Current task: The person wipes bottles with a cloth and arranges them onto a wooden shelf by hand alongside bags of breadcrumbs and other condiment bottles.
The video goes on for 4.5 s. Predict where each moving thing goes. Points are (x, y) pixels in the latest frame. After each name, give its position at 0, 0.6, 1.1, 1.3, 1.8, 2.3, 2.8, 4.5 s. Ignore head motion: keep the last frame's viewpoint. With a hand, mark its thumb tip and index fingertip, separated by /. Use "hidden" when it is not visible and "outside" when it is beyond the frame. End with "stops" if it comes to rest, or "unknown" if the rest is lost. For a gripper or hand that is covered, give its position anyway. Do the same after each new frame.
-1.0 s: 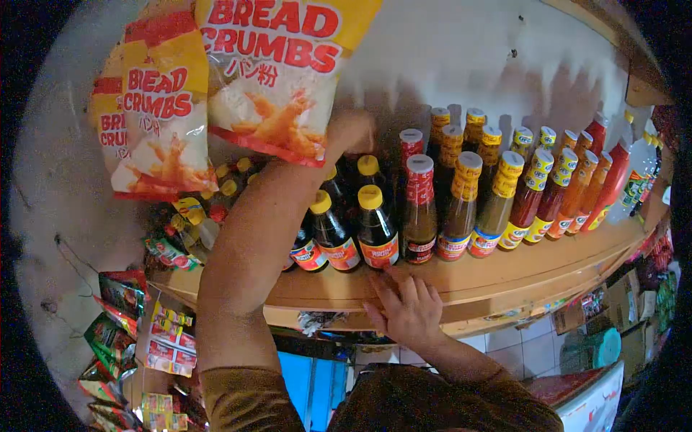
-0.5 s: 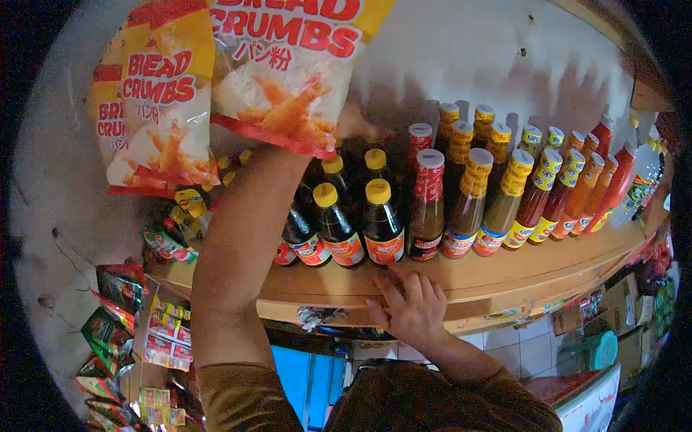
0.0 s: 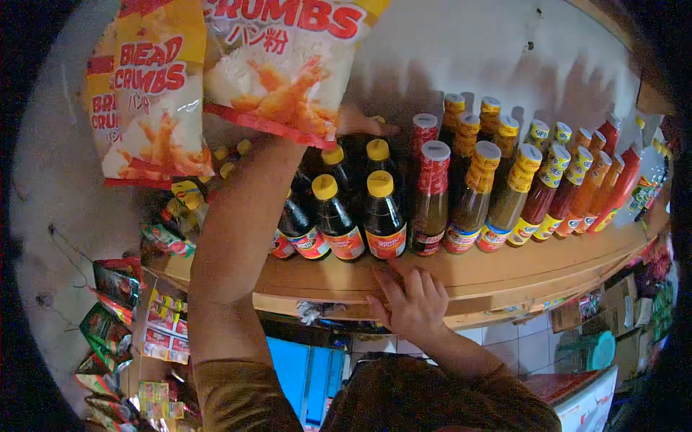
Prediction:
left hand: (387, 105)/(373, 102) (376, 108)/(365, 101) (256, 302)/(228, 270) (237, 340)/(230, 333) (275, 362)/(264, 358) (269, 384)/(256, 382) (273, 386)/(262, 386) (272, 392)/(264, 390)
right hand: (374, 295)/(383, 272) (375, 295)/(383, 271) (374, 303)/(383, 280) (349, 367)/(351, 337) outside outside/(256, 419) outside outside

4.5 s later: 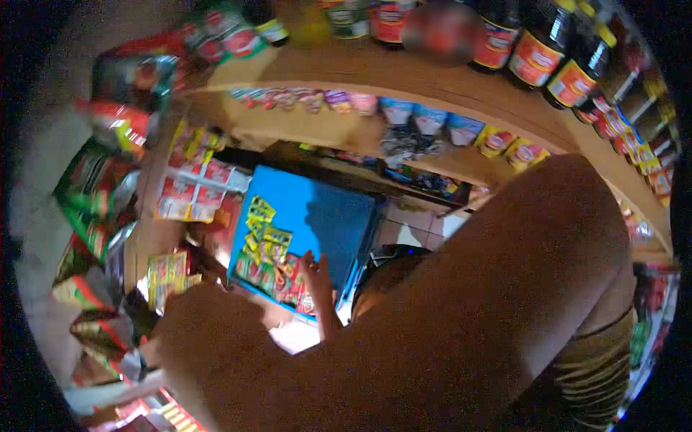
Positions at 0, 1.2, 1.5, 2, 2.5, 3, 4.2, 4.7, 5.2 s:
crumpled grey cloth: (410, 145) (410, 145) (410, 145) (410, 145) (410, 145) (396, 148) (472, 211) (586, 218) (601, 218)
left hand: (321, 256)/(309, 252) (317, 252)/(308, 250) (323, 246)/(313, 241) (334, 242)/(325, 234) (331, 249)/(323, 243) (336, 245)/(324, 242) (435, 205)/(435, 200) (562, 212)/(556, 192) (597, 213)/(594, 198)
right hand: (374, 348)/(360, 335) (382, 178)/(387, 174) (340, 213)/(347, 205) (350, 326)/(330, 308) (348, 314)/(311, 298) (403, 154)/(401, 132) (484, 190)/(462, 195) (598, 233)/(594, 200) (603, 229)/(594, 207)

